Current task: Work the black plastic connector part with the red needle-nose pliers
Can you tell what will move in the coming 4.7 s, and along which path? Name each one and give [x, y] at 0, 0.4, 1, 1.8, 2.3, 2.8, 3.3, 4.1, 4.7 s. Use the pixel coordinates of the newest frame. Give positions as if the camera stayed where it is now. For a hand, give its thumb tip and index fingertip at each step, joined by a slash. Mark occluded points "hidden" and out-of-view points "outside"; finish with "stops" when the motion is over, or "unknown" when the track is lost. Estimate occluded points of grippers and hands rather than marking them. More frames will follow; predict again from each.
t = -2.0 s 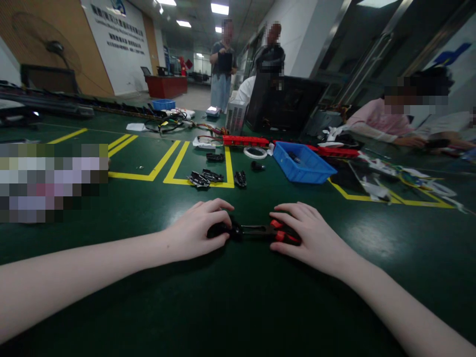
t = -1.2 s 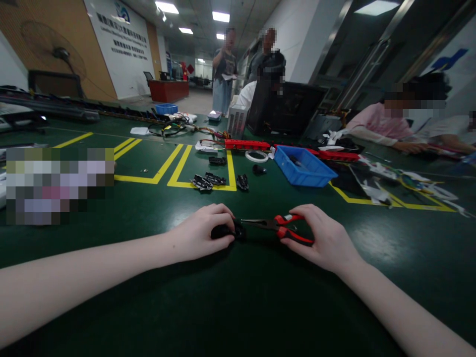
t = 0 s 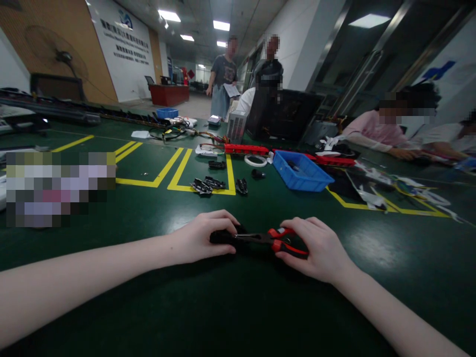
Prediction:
red-handled needle-nose pliers: [271, 240] [273, 239] [273, 237] [272, 237] [273, 237] [275, 238] [274, 235] [274, 236] [278, 231]
black plastic connector part: [228, 237] [228, 234] [228, 232] [228, 231] [228, 231] [230, 231] [228, 227] stops
left hand: [233, 249]/[239, 240] [233, 241]/[240, 237] [234, 239]/[238, 234] [235, 238]/[239, 234] [236, 239]/[240, 234] [236, 237]/[242, 236] [234, 235]/[240, 230] [236, 235]/[246, 226] [236, 232]/[243, 222]
right hand: [277, 249]/[280, 229] [278, 250]/[280, 227] [281, 248]/[280, 232] [279, 246]/[279, 228] [281, 246]/[281, 228] [283, 246]/[281, 228] [283, 243]/[284, 227] [283, 244]/[282, 227] [287, 238]/[286, 218]

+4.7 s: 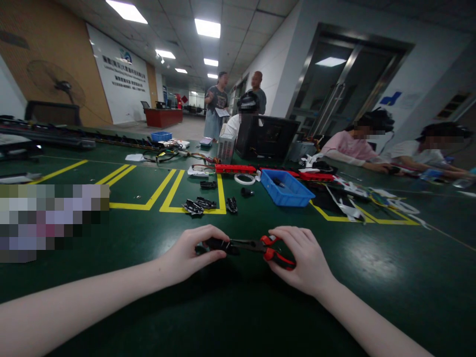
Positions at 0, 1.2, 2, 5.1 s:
red-handled needle-nose pliers: [263, 248] [258, 256] [251, 263] [258, 253]
black plastic connector part: [217, 247] [216, 248] [218, 260] [215, 253]
left hand: [223, 251]/[230, 241] [223, 256]/[227, 252] [226, 275]/[233, 251] [199, 335]/[214, 326]
right hand: [272, 254]/[269, 234] [266, 265]/[265, 248] [263, 270]/[260, 248] [267, 259]/[263, 235]

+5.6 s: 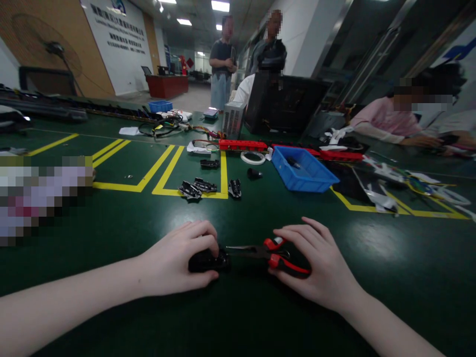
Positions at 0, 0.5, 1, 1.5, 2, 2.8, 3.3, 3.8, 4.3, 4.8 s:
red-handled needle-nose pliers: [269, 255] [259, 262] [256, 262] [260, 260] stops
black plastic connector part: [210, 261] [207, 257] [207, 255] [208, 257] [213, 252] [208, 254] stops
left hand: [211, 274]/[216, 259] [214, 270]/[215, 265] [214, 269]/[217, 261] [216, 268]/[218, 264] [217, 260]/[215, 256] [218, 262]/[220, 259] [219, 268]/[221, 264] stops
right hand: [274, 262]/[275, 234] [267, 270]/[266, 241] [265, 275]/[264, 249] [267, 276]/[266, 248] [267, 273]/[268, 248] [271, 267]/[272, 238] [267, 274]/[268, 245] [269, 269]/[270, 246] [276, 266]/[269, 242] [277, 263]/[270, 238]

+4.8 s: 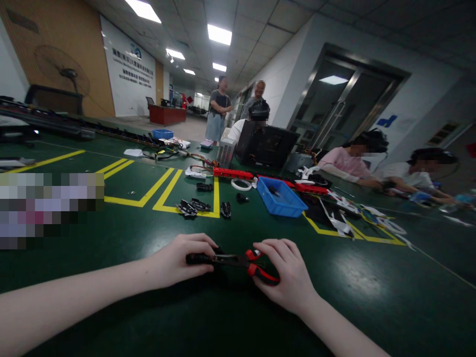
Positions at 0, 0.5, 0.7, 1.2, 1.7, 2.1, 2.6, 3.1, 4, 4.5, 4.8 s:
right hand: [258, 268]/[254, 246] [258, 268]/[254, 249] [256, 271]/[253, 251] [255, 274]/[249, 251] [250, 278]/[249, 254] [253, 277]/[251, 254] stops

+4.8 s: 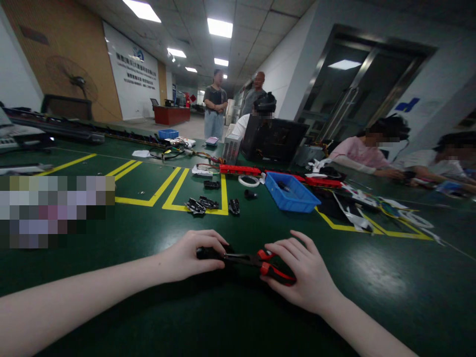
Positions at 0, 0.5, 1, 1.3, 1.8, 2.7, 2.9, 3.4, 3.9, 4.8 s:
black plastic connector part: [215, 254] [215, 254] [215, 255] [215, 256] [216, 258] [218, 262] stops
left hand: [224, 263]/[227, 259] [224, 260]/[229, 259] [223, 264]/[227, 260] [221, 269]/[225, 262] [220, 267]/[226, 256] [223, 273]/[228, 257] [223, 273]/[229, 257] [224, 272]/[230, 257] [225, 270]/[230, 256] [225, 268]/[234, 251]
right hand: [265, 273]/[265, 249] [271, 270]/[267, 251] [268, 276]/[264, 257] [262, 278]/[261, 259] [264, 278]/[264, 257] [264, 276]/[262, 248] [262, 277]/[261, 250] [262, 281]/[260, 254] [263, 281]/[262, 254] [265, 275]/[265, 245]

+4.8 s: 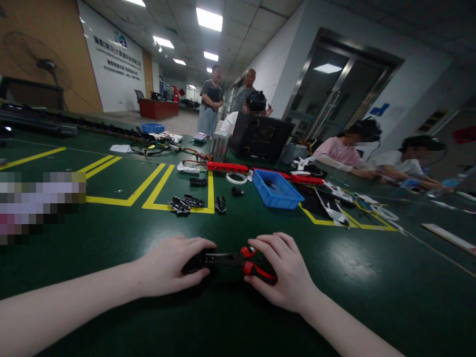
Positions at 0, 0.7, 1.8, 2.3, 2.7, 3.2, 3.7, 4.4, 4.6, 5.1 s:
red-handled needle-nose pliers: [242, 262] [239, 267] [240, 263] [239, 267] [237, 270] [242, 260] stops
left hand: [207, 269]/[218, 250] [207, 269]/[219, 249] [208, 269]/[219, 248] [206, 270]/[220, 248] [205, 276]/[223, 252] [208, 266]/[222, 260] [204, 268]/[216, 264] [205, 268]/[211, 259] [206, 268]/[212, 256] [207, 267]/[214, 262]
right hand: [248, 273]/[249, 243] [244, 280]/[246, 253] [245, 276]/[247, 252] [244, 280]/[246, 255] [242, 283]/[243, 258] [246, 273]/[247, 251] [246, 276]/[246, 253] [251, 273]/[249, 251] stops

